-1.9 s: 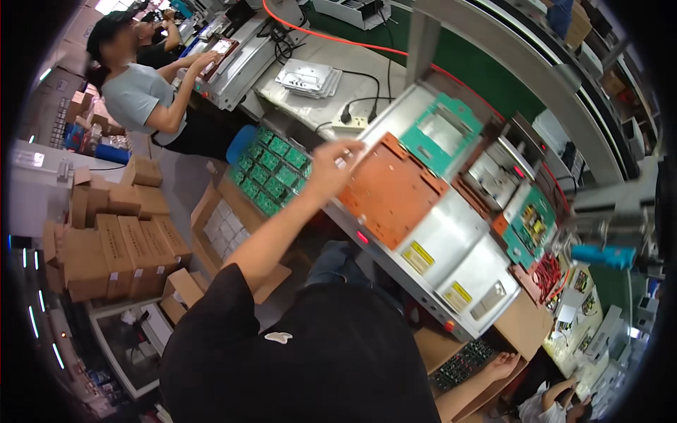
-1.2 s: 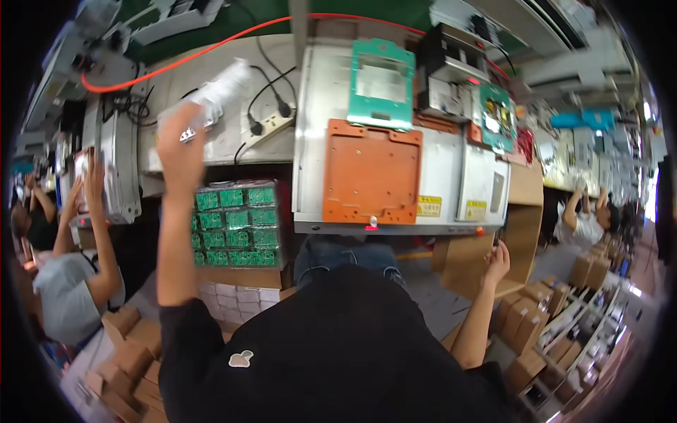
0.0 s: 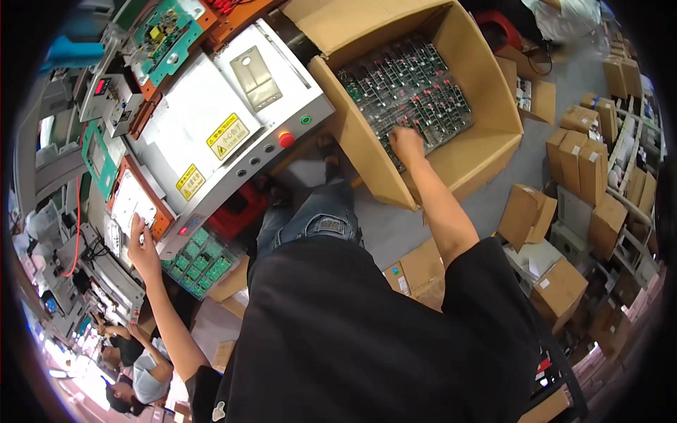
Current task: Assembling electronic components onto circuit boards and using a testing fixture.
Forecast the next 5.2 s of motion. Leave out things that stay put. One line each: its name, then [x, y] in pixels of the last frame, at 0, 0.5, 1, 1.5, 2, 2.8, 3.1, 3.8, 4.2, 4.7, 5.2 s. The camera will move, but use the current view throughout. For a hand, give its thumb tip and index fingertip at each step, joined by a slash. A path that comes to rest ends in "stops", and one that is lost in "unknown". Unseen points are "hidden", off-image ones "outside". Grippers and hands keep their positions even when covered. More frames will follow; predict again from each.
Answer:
white plastic panel: [133, 201] [129, 189] [104, 220] stops
narrow green circuit board: [400, 137] [439, 87] [135, 220] [129, 221] [139, 225] [111, 251] stops
green hinged fixture lid: [98, 159] [98, 159] [98, 159] [98, 159] [98, 159] [82, 188] [104, 235] stops
yellow power supply board: hidden hidden hidden hidden hidden hidden hidden [248, 233] [262, 222] [185, 240] [148, 182]
left hand: [144, 229]/[141, 219] [169, 188]/[159, 178] [220, 154]/[209, 141] [181, 174]/[173, 174] [193, 189]/[183, 185] [221, 170]/[208, 173] [202, 202]/[190, 205] [252, 216]/[237, 224] [272, 221]/[260, 226] [195, 251]/[194, 232] [179, 171]/[163, 163]
right hand: [394, 134]/[394, 134] [442, 76]/[447, 67] [236, 150]/[205, 103] [206, 138]/[198, 135] [219, 151]/[205, 150] [118, 91]/[101, 96] [239, 162]/[211, 169] [279, 155]/[260, 169] [271, 167]/[258, 189] [209, 228]/[172, 225] [204, 143]/[179, 134]

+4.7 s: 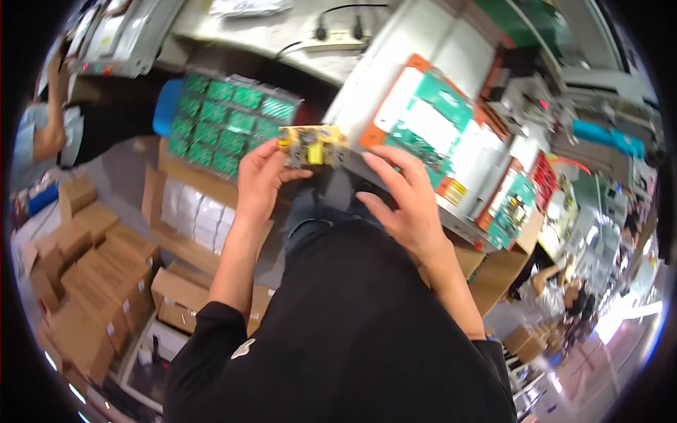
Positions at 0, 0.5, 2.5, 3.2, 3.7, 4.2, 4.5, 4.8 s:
yellow power supply board: [312, 146] [414, 128] [499, 120] stops
green hinged fixture lid: [512, 211] [512, 211] [512, 211] [516, 206] [546, 180] stops
white panel with mounted circuit boards: [515, 210] [515, 210] [515, 210] [515, 210] [450, 169] [415, 191] [361, 150] [363, 173]
left hand: [283, 150]/[299, 138] [390, 130]/[398, 113] [416, 208]/[428, 196] [464, 182]/[475, 181] [438, 190]/[448, 181] [385, 191]/[382, 156] [369, 168]/[376, 143] [378, 194]/[376, 161]
right hand: [375, 196]/[377, 163] [409, 144]/[419, 123] [478, 191]/[484, 180] [517, 205]/[519, 199] [450, 135]/[448, 131] [471, 190]/[471, 184] [432, 248]/[432, 246] [393, 238]/[391, 239]

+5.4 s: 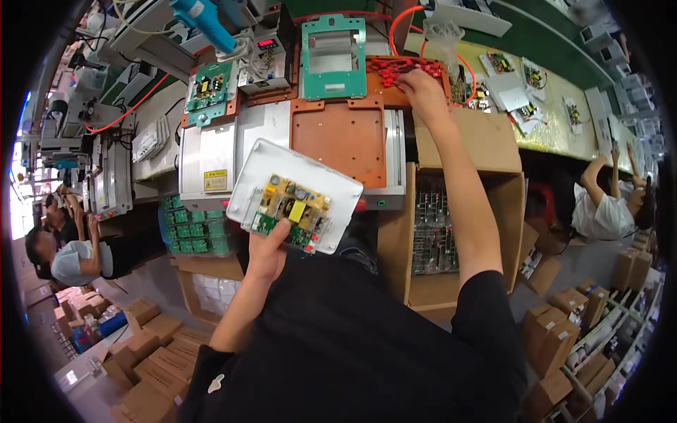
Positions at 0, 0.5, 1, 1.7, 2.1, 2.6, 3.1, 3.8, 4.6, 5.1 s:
white panel with mounted circuit boards: [294, 198] [327, 180] [321, 153] [277, 170] [309, 131] [300, 145] [294, 155] [358, 166] hidden hidden
red wire with connector: hidden hidden hidden [445, 93] [400, 129] [366, 131] [358, 138] [422, 156] hidden hidden
left hand: [285, 222]/[273, 192] [331, 201]/[317, 177] [336, 165]/[323, 142] [269, 194]/[260, 165] [314, 167]/[296, 132] [332, 184]/[319, 158] [326, 191]/[313, 170] [346, 175]/[344, 155] [276, 183]/[284, 180] [165, 152]/[164, 143]
right hand: [408, 84]/[408, 76] [446, 88]/[448, 84] [458, 68]/[460, 65] [445, 73]/[430, 71] [408, 138]/[403, 129] [383, 142]/[382, 133] [376, 149]/[377, 140] [425, 196]/[414, 174] [555, 164]/[551, 155] [524, 224]/[519, 225]

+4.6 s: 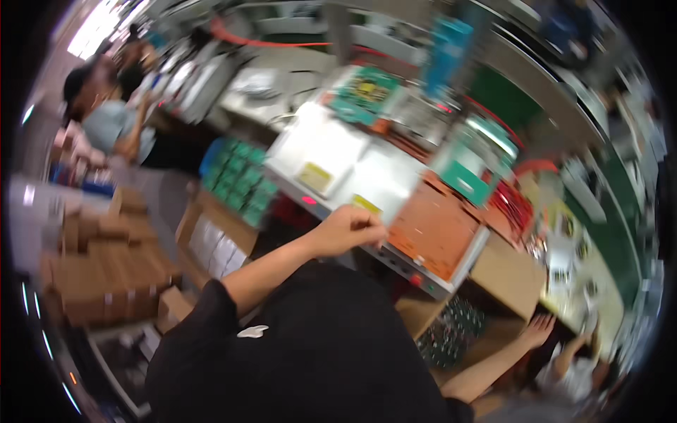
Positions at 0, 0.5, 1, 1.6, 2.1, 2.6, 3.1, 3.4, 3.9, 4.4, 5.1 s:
green hinged fixture lid: [479, 160] [479, 160] [479, 160] [479, 160] [479, 160] [479, 160] [479, 160] [479, 160] [479, 160] [470, 209] [444, 229]
white plastic panel: [257, 82] [266, 88] [265, 70] [423, 215] [419, 220] [446, 227] stops
narrow green circuit board: hidden hidden hidden hidden [418, 336] [465, 313] [448, 239] [443, 246] stops
left hand: [376, 230]/[382, 231] [265, 108]/[270, 99] [253, 92]/[255, 83] [374, 220]/[392, 212] [375, 220]/[392, 206] [419, 296]/[438, 275] [426, 229]/[436, 220] [419, 231]/[430, 224] [413, 255]/[420, 237] [425, 264]/[424, 259] [438, 261]/[444, 257]
right hand: [552, 324]/[553, 315] [501, 356]/[497, 354] [458, 372]/[459, 369] [436, 361]/[437, 357] [410, 336]/[410, 337] [455, 316]/[461, 306] [454, 244]/[455, 235] [451, 248]/[456, 240] [478, 218]/[481, 208] [501, 221]/[503, 211] [465, 284]/[461, 271]

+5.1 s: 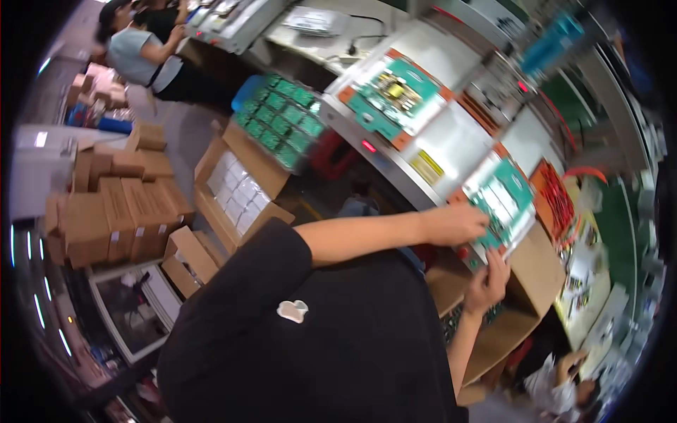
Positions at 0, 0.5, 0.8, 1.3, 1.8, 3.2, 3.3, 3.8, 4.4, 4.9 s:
white plastic panel: [425, 112] [425, 112] [425, 112] [425, 112] [425, 112] [425, 112] [425, 112] [425, 112] [425, 112] [419, 126]
green hinged fixture lid: [392, 95] [392, 95] [392, 95] [392, 95] [392, 95] [392, 95] [392, 95] [392, 95] [392, 95] [480, 47]
green hinged fixture lid: [497, 209] [542, 176] stops
yellow power supply board: hidden [291, 156] [280, 158] [412, 138] [509, 219] [538, 178] stops
left hand: [469, 237]/[475, 234] [311, 178]/[297, 162] [290, 176]/[285, 167] [393, 189]/[408, 183] [461, 206]/[473, 191] [406, 205]/[415, 185] [412, 208]/[421, 190] [432, 211]/[440, 197] [388, 148]/[392, 134] [485, 47]/[497, 29]
right hand: [488, 266]/[488, 252] [484, 274]/[473, 269] [435, 263]/[423, 253] [417, 236]/[429, 206] [477, 220]/[488, 209] [492, 264]/[500, 257] [492, 266]/[499, 258] [501, 251]/[508, 241] [470, 242]/[471, 234] [458, 127]/[459, 118]

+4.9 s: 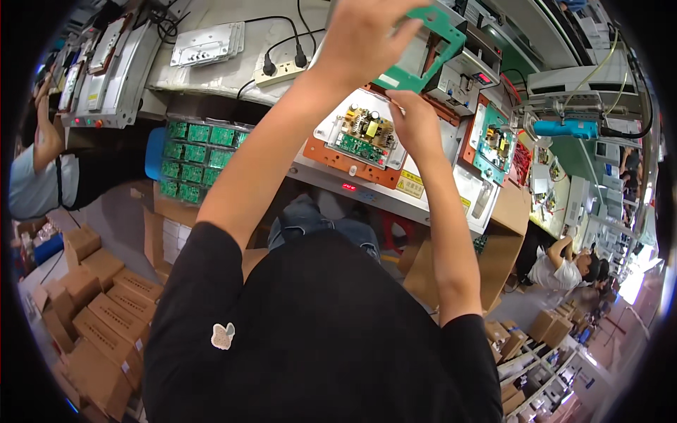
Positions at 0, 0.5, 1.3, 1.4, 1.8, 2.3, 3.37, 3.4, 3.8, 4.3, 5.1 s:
white plastic panel: [363, 127] [325, 160] [342, 194] [347, 195] [378, 169] [405, 144] [396, 154] [398, 159] [466, 225] hidden hidden
narrow green circuit board: [361, 148] [344, 202] [406, 239] [415, 240] [444, 227] [467, 223] [463, 224] [460, 223] [478, 224] hidden hidden
green hinged fixture lid: [423, 48] [406, 69] stops
yellow power supply board: [368, 127] [362, 178] [420, 217] [427, 218] [456, 203] [477, 199] [474, 202] [472, 202] [486, 231] hidden hidden
red wire with connector: hidden hidden hidden [456, 133] [495, 153] [475, 195] [464, 210] [459, 208] [486, 244] hidden hidden
left hand: [415, 31]/[427, 9] [305, 220]/[306, 182] [352, 222]/[343, 186] [360, 222]/[349, 186] [387, 203]/[378, 168] [412, 191]/[405, 154] [407, 193]/[403, 172] [409, 193]/[405, 173] [391, 239]/[399, 227] [362, 242]/[373, 227] [181, 82]/[184, 66]
right hand: [394, 105]/[392, 95] [381, 149]/[381, 141] [450, 143]/[453, 139] [452, 142]/[455, 138] [487, 161]/[489, 147] [480, 200]/[474, 197] [500, 208]/[488, 195] [487, 213]/[474, 198] [461, 243]/[465, 235] [537, 231]/[536, 230] [485, 269]/[481, 269]

